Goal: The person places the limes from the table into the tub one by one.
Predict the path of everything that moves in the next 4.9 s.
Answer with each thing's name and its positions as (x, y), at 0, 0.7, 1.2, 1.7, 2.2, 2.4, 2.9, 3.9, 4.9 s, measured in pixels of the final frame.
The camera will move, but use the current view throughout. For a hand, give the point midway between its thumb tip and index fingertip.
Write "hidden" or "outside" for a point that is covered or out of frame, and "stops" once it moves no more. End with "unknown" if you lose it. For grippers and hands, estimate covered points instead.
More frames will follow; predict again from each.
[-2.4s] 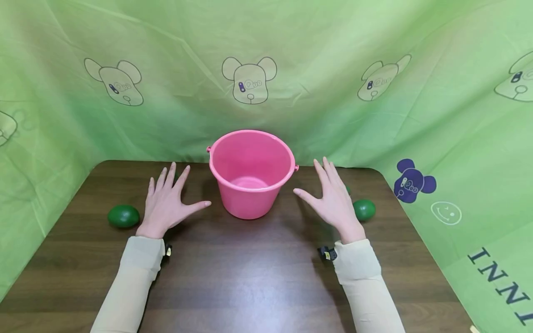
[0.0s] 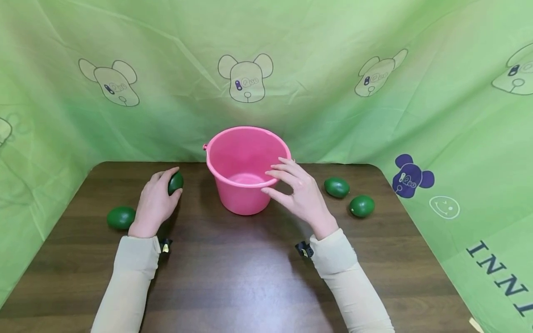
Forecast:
pink plastic bucket: (247, 170) (250, 172) (251, 180) (250, 180) (251, 179) (250, 179) (249, 176) (249, 177) (251, 181)
green lime: hidden (174, 180) (170, 176) (171, 168) (175, 160) (178, 157) (187, 150) (209, 152) (228, 161)
right hand: (280, 182) (288, 189) (290, 195) stops

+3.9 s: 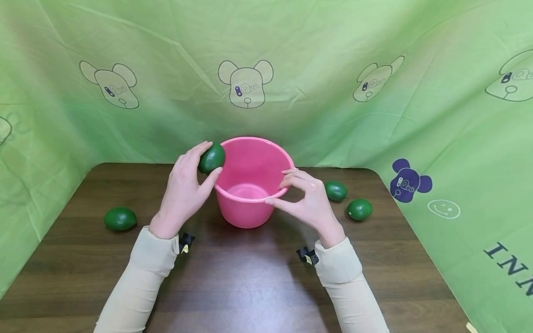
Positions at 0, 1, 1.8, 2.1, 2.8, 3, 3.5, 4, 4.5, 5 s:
green lime: (212, 158) (232, 169) (230, 169) (252, 198) (252, 198) (252, 198) hidden hidden hidden hidden
left hand: (230, 156) (248, 163) (248, 166) (248, 164) (240, 162) (234, 162) (220, 161) (206, 161) (195, 161) (182, 160)

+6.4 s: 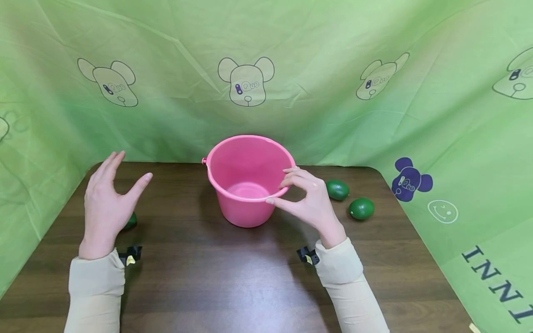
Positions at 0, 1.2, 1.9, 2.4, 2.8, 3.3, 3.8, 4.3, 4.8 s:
green lime: (129, 220) (129, 220) (129, 220) (129, 220) (120, 228) (122, 225) (123, 219) (123, 214) (124, 208)
left hand: (150, 164) (122, 166) (138, 184) (141, 205) (140, 218) (139, 217) (142, 213) (143, 207) (144, 200)

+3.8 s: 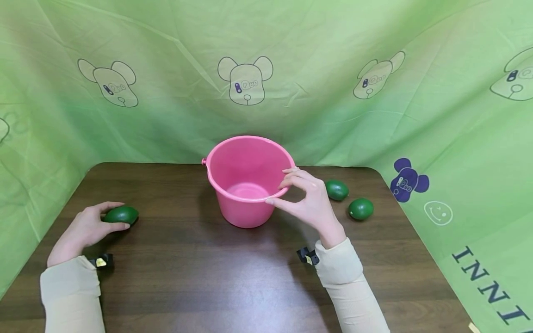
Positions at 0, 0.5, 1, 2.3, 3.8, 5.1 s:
green lime: (122, 216) (122, 211) (123, 204) (142, 187) (164, 174) (176, 167)
left hand: (140, 214) (141, 208) (142, 201) (160, 184) (181, 171) (192, 164)

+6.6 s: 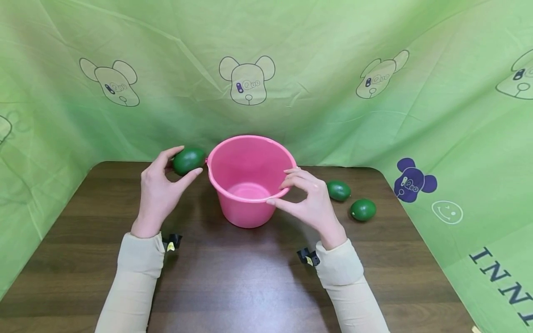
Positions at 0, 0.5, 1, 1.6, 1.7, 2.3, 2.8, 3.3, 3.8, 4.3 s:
green lime: (189, 161) (195, 159) (203, 157) (210, 154) (212, 154) (222, 157) (228, 161) (228, 161) (245, 189) (245, 189)
left hand: (206, 159) (213, 158) (221, 157) (229, 154) (231, 154) (243, 156) stops

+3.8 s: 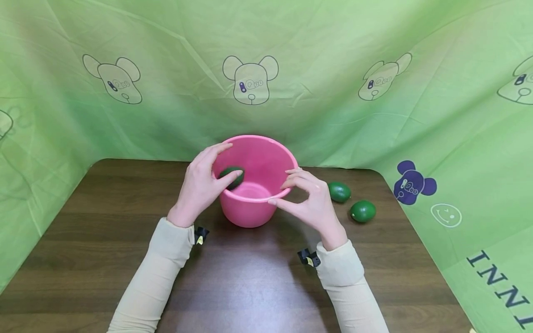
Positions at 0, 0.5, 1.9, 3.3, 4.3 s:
left hand: (251, 159) (248, 157) (246, 169) (251, 181) (251, 182)
right hand: (291, 197) (291, 197) (289, 197) (290, 197) (302, 184)

